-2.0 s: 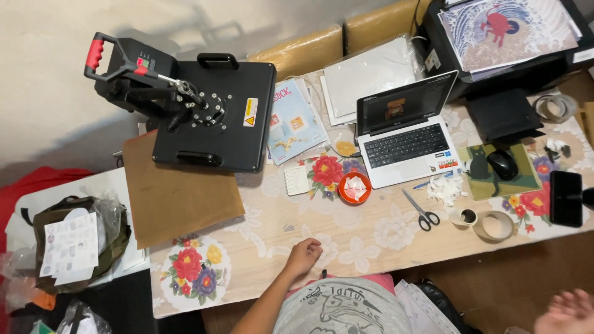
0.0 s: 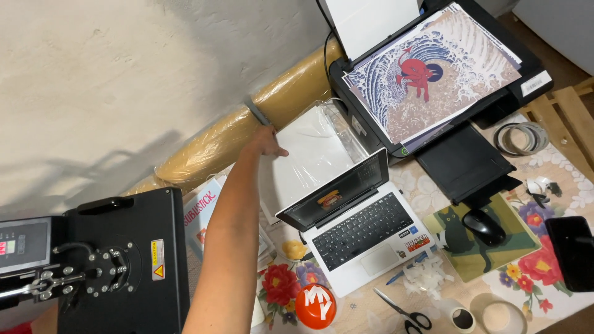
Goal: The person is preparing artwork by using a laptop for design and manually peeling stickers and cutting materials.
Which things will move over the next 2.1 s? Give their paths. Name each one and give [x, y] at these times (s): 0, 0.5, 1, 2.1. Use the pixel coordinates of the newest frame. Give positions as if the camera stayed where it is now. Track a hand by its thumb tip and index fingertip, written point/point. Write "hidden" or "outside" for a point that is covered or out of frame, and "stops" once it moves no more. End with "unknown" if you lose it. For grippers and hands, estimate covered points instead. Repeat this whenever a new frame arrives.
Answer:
white sheets in loose clear plastic sleeve: [308, 160] [305, 156] [258, 132] outside
left hand: [290, 155]/[276, 135] [284, 153]/[285, 139] [237, 131]/[240, 113] outside

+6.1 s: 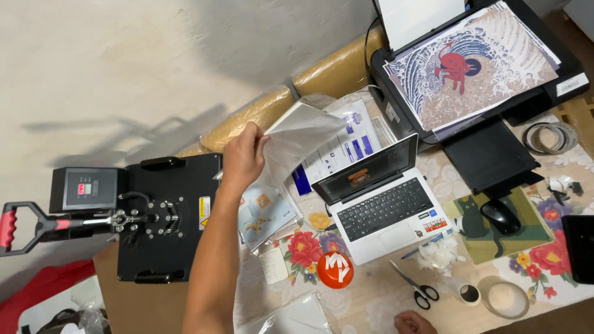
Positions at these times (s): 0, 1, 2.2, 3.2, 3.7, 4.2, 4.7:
white paper stack in clear wrapper: [302, 139] [349, 249] [478, 70] [404, 107] stops
blue and white paper package: [336, 148] [336, 148] [336, 148] [328, 154] [314, 143] [294, 82] [326, 142]
left hand: [266, 137]/[259, 142] [309, 174]/[302, 172] [431, 45]/[438, 33] [297, 168]/[285, 165] [297, 140]/[294, 142] [285, 112]/[288, 100] [288, 146]/[285, 143]
right hand: [392, 316]/[394, 321] [374, 261]/[379, 244] [492, 111]/[507, 99] [338, 234]/[337, 229] [361, 255]/[358, 250] [362, 262]/[359, 255] [370, 268]/[367, 260]

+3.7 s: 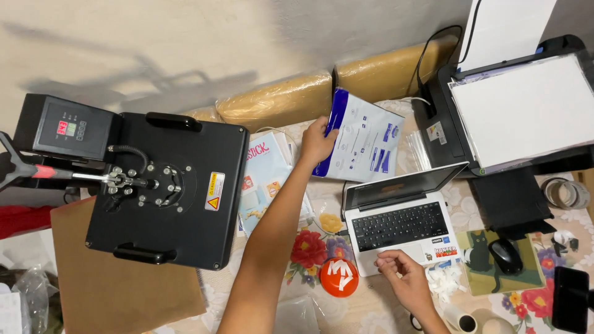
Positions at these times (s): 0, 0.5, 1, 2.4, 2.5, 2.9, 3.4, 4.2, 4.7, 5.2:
blue and white paper package: [360, 139] [396, 69] [369, 141] [366, 156] stops
left hand: [336, 131]/[332, 132] [362, 99]/[370, 87] [326, 135]/[322, 130] [290, 218]/[282, 201] [293, 221]/[283, 201] [282, 218]/[280, 205] [280, 219]/[278, 208] [288, 219]/[282, 210] [288, 221]/[283, 212] [284, 228]/[278, 209]
right hand: [380, 264]/[377, 259] [377, 272]/[374, 264] [382, 279]/[379, 270] [298, 210]/[300, 207] [297, 209]/[299, 208] [304, 213]/[305, 207] [298, 214]/[303, 213] [299, 215]/[299, 210] [302, 212]/[302, 213] [297, 213]/[292, 209]

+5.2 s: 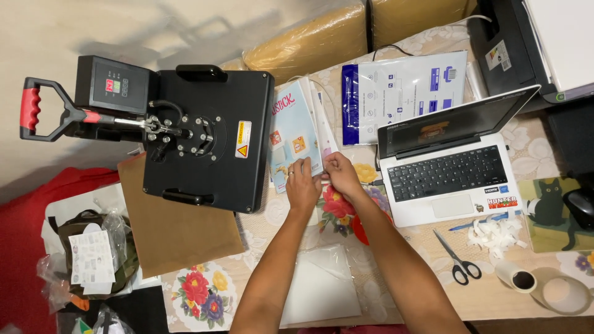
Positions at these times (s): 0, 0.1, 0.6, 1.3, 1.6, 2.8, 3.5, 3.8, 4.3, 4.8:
left hand: [315, 179]/[308, 159] [310, 176]/[306, 159] [310, 176]/[308, 161] [311, 179]/[309, 164] [311, 179]/[308, 164] [310, 183]/[308, 170] [315, 184]/[309, 168] [325, 190]/[304, 165] stops
right hand: [328, 163]/[323, 159] [333, 161]/[326, 157] [338, 168]/[342, 165] [329, 158]/[336, 155] [330, 165]/[339, 160] [334, 136]/[336, 140] [324, 130]/[324, 133] [315, 135]/[316, 131] [324, 144]/[320, 129] [334, 152]/[334, 140]

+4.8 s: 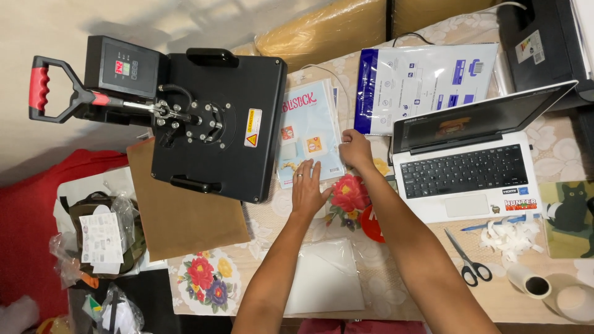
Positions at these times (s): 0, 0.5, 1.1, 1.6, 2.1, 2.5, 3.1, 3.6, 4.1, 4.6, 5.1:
light blue Sublistick paper pack: [308, 134] [307, 135] [313, 120] [307, 122] [306, 124] [304, 123] [302, 123] [310, 130] stops
Back to the Future print: hidden hidden [334, 97] [334, 97] [337, 118] [337, 120] [331, 116] [352, 110] [468, 123] outside outside
left hand: [332, 188]/[318, 163] [331, 187]/[323, 166] [324, 173]/[324, 159] [320, 171]/[311, 150] [315, 176]/[305, 148] [315, 177]/[303, 149] [314, 177]/[302, 149] [326, 177]/[316, 153] [368, 166]/[373, 140] [494, 114]/[496, 83] [559, 20]/[553, 22]
right hand: [343, 147]/[344, 134] [336, 156]/[342, 148] [342, 132]/[341, 127] [328, 140]/[329, 131] [340, 145]/[339, 140] [333, 163]/[351, 146] [333, 146]/[337, 146] [373, 143]/[375, 144] [539, 153]/[540, 158] outside outside

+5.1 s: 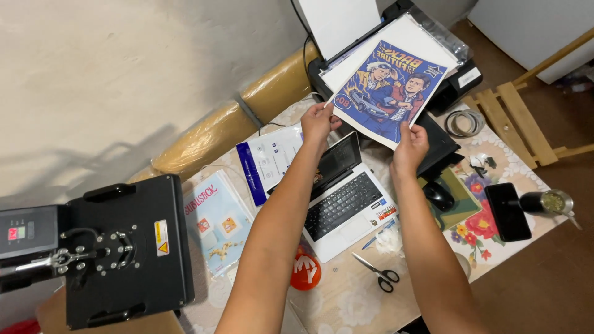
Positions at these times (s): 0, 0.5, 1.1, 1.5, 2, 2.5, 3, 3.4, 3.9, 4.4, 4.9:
Back to the Future print: [388, 91] [395, 73] stops
left hand: [330, 105]/[330, 105] [331, 77]/[335, 83] [322, 74]/[324, 78] [277, 135]/[279, 135] [262, 308]/[266, 309] outside outside outside outside outside outside
right hand: [407, 123]/[409, 126] [398, 117]/[399, 117] [394, 118]/[407, 116] [374, 222]/[378, 221] [315, 322]/[316, 319] outside/[316, 327] outside/[314, 327] outside outside outside outside

